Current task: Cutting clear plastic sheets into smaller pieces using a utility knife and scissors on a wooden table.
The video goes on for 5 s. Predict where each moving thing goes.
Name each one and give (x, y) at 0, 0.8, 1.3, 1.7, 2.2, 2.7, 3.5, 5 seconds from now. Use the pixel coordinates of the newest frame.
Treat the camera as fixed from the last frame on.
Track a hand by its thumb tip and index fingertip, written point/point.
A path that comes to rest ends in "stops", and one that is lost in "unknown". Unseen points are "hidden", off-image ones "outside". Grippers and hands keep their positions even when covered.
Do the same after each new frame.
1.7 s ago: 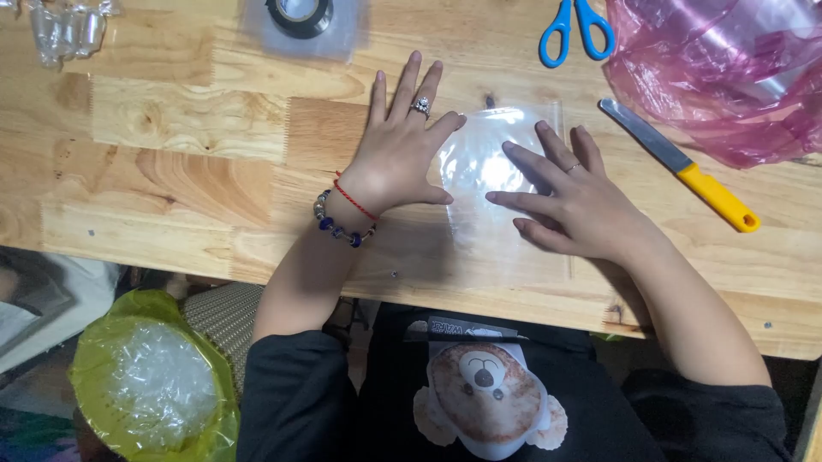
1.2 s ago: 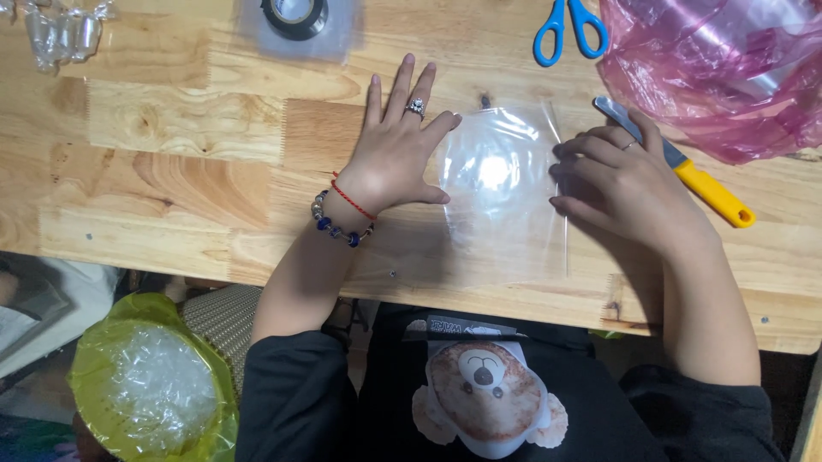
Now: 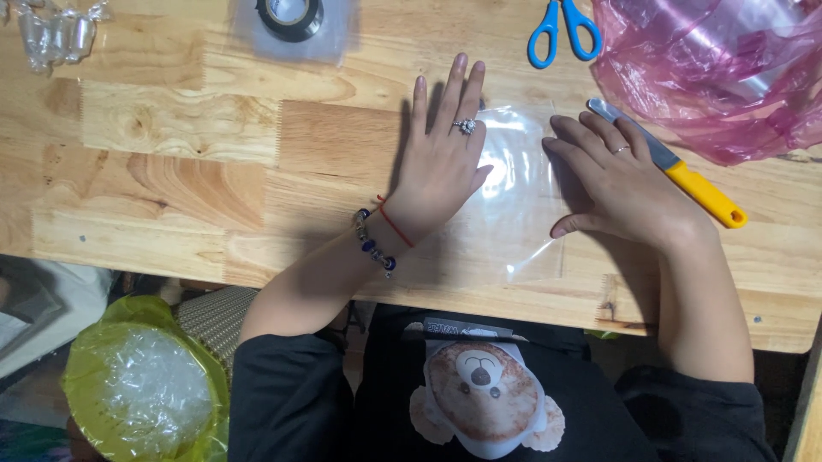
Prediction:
clear plastic sheet: (501, 195) (502, 175) (505, 176) (503, 177) (504, 178) (506, 178) stops
left hand: (491, 168)/(466, 134) (533, 206)/(523, 216) (542, 196)/(553, 179) (527, 216)/(558, 189) (524, 228)/(560, 212) (527, 228)/(562, 211) (528, 230)/(564, 217) (515, 286)/(564, 262)
right hand: (555, 237)/(548, 143) (557, 237)/(540, 132) (559, 236)/(539, 132) (558, 236)/(542, 132) (558, 236)/(540, 134) (561, 218)/(554, 153) (544, 170)/(546, 106) (550, 141)/(545, 96)

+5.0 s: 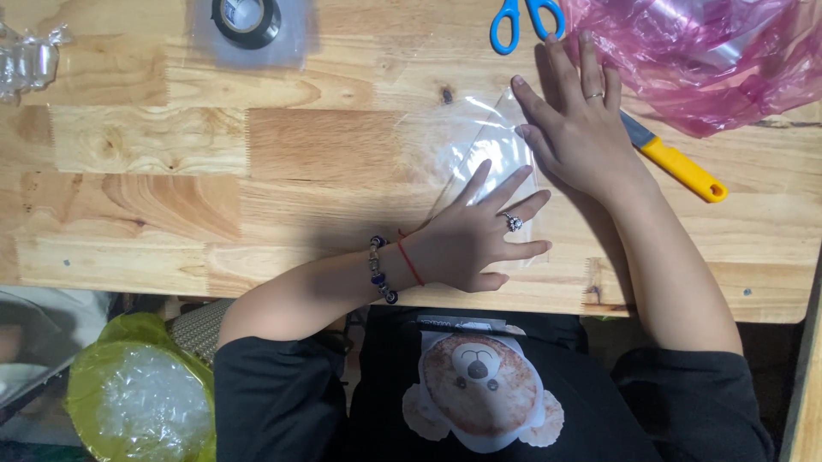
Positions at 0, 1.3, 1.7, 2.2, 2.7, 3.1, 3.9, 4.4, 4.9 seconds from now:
yellow-handled knife: (646, 142) (646, 142) (646, 142) (646, 142) (648, 150) (621, 283) (590, 311) (590, 296) (602, 319)
left hand: (500, 277)/(546, 249) (517, 283)/(559, 228) (514, 259)/(543, 231) (512, 234)/(538, 200) (513, 239)/(538, 199) (510, 256)/(539, 206) stops
right hand: (523, 127)/(514, 81) (520, 130)/(514, 80) (518, 130)/(512, 82) (545, 102)/(537, 62) (661, 173)/(671, 153) (638, 322)/(641, 284) (613, 345)/(600, 315) (606, 321)/(599, 291) (621, 352)/(606, 320)

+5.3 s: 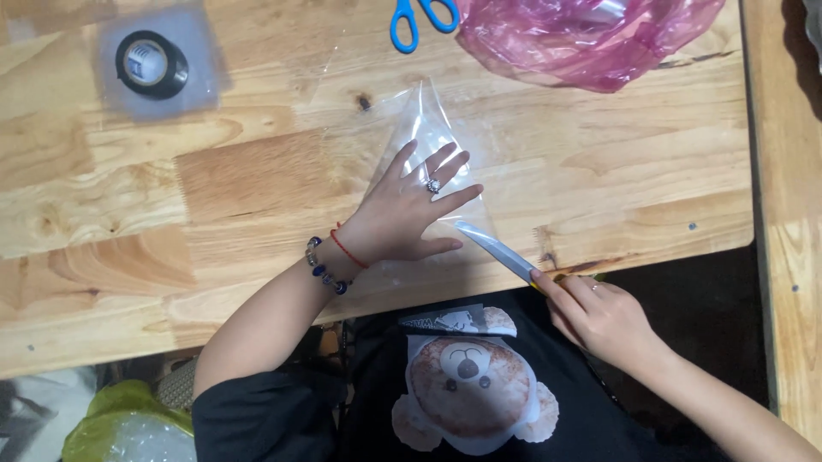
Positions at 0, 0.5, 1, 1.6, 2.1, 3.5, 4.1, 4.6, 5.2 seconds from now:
clear plastic sheet: (424, 173) (423, 174) (423, 176) (427, 181) (426, 182) (428, 181) (423, 179) (381, 159) (381, 158)
yellow-handled knife: (536, 277) (494, 260) (505, 259) (498, 258) (496, 255) (494, 254) (488, 250) (481, 198) (481, 183)
left hand: (458, 247)/(476, 193) (464, 250)/(480, 191) (463, 252)/(485, 191) (460, 264)/(486, 192) (465, 266)/(488, 193) (472, 247)/(492, 189) (472, 239)/(485, 180) (448, 198)/(449, 135) (447, 188)/(441, 125)
right hand: (553, 301)/(538, 279) (502, 283)/(496, 258) (515, 281)/(516, 261) (508, 278)/(501, 258) (507, 277)/(499, 256) (504, 278)/(497, 255) (499, 272)/(490, 250) (483, 213)/(477, 199) (482, 190)/(487, 187)

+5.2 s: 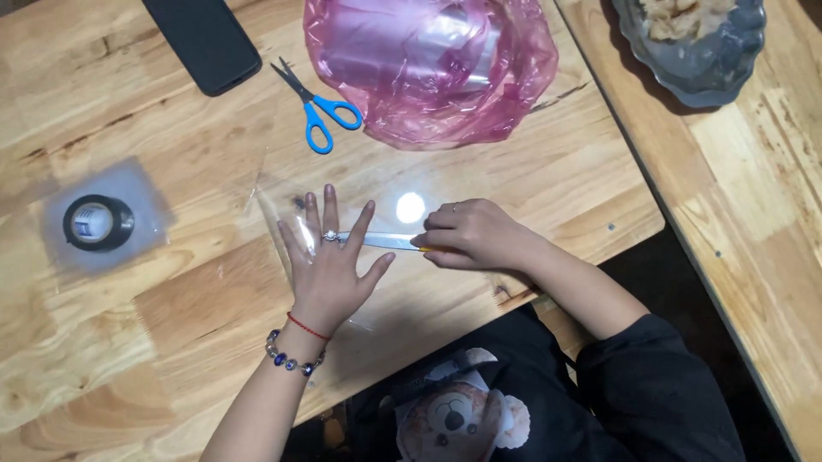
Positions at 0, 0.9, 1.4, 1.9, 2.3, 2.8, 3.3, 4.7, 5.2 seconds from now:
clear plastic sheet: (327, 246) (319, 248) (318, 250) (321, 247) (308, 249) (296, 247) stops
yellow-handled knife: (421, 244) (411, 238) (411, 240) (412, 238) (397, 222) (386, 220) (395, 224) (412, 211) (408, 228)
left hand: (394, 256)/(373, 203) (388, 249)/(361, 201) (387, 248)/(360, 200) (388, 249)/(361, 201) (378, 242)/(350, 196) (372, 232)/(334, 188) (372, 238)/(342, 192) (375, 238)/(341, 189) (380, 242)/(345, 192)
right hand: (422, 251)/(427, 246) (413, 243)/(411, 239) (413, 242)/(414, 238) (413, 242)/(415, 239) (401, 225)/(399, 224) (403, 232)/(387, 215) (406, 235)/(401, 226) (428, 217)/(423, 212) (421, 233)/(415, 226)

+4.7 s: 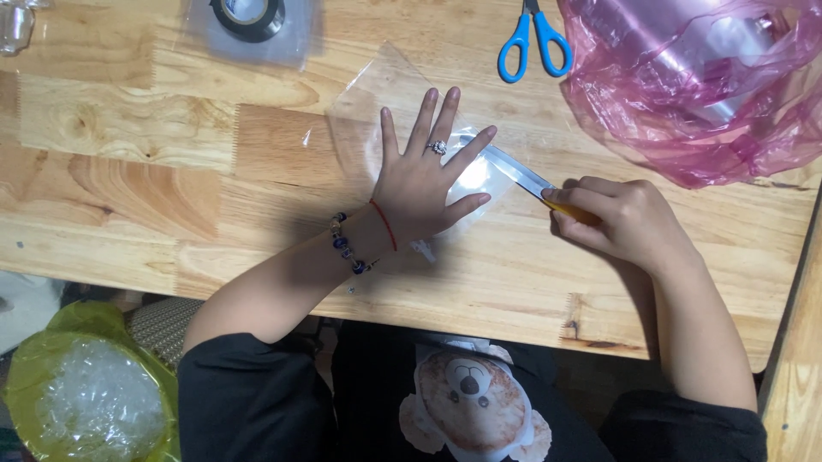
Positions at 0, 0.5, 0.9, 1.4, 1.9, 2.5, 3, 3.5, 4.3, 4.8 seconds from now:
clear plastic sheet: (414, 151) (409, 154) (417, 165) (421, 180) (421, 178) (421, 179) (428, 183) (440, 192) stops
yellow-handled knife: (546, 195) (531, 209) (528, 209) (521, 210) (522, 208) (535, 203) (535, 202) (541, 193) stops
left hand: (491, 197)/(495, 127) (492, 203)/(496, 133) (492, 218)/(496, 143) (502, 235)/(504, 155) (499, 239)/(498, 150) (498, 238)/(497, 150) (506, 245)/(499, 154) (493, 196)/(501, 151) (481, 194)/(501, 150) (481, 195)/(487, 145)
right hand: (558, 211)/(556, 204) (541, 223)/(540, 212) (536, 229)/(534, 211) (532, 230)/(537, 210) (530, 226)/(533, 211) (542, 226)/(545, 209) (545, 220)/(545, 204) (553, 203)/(549, 194) (560, 208)/(558, 197) (554, 209)/(550, 194)

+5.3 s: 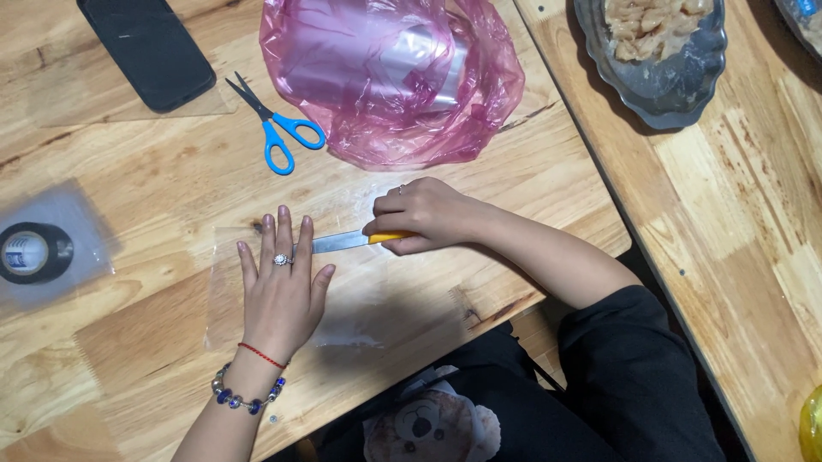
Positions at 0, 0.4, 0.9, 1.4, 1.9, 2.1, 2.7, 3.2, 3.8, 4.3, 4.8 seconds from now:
clear plastic sheet: (298, 285) (297, 285) (297, 287) (302, 282) (300, 283) (297, 284) (301, 284) (301, 281) (302, 281) (317, 286) (327, 289)
yellow-handled knife: (369, 237) (367, 237) (368, 237) (366, 237) (359, 228) (354, 231) (350, 232) (359, 229) (374, 216) (369, 230) (359, 239)
left hand: (332, 265)/(307, 220) (331, 265)/(300, 218) (333, 267)/(303, 235) (348, 276)/(312, 231) (349, 268)/(302, 220) (349, 268)/(291, 218) (351, 269)/(288, 218) (350, 268)/(287, 217) (349, 268)/(287, 218) (365, 277)/(303, 223) (354, 269)/(315, 226)
right hand: (381, 242)/(373, 233) (379, 241)/(373, 233) (380, 241)/(372, 233) (378, 241)/(370, 232) (373, 239)/(375, 220) (368, 244)/(369, 224) (364, 239)/(369, 225) (372, 236)/(378, 223) (388, 223)/(391, 208) (382, 236)/(380, 221) (370, 245)/(371, 229)

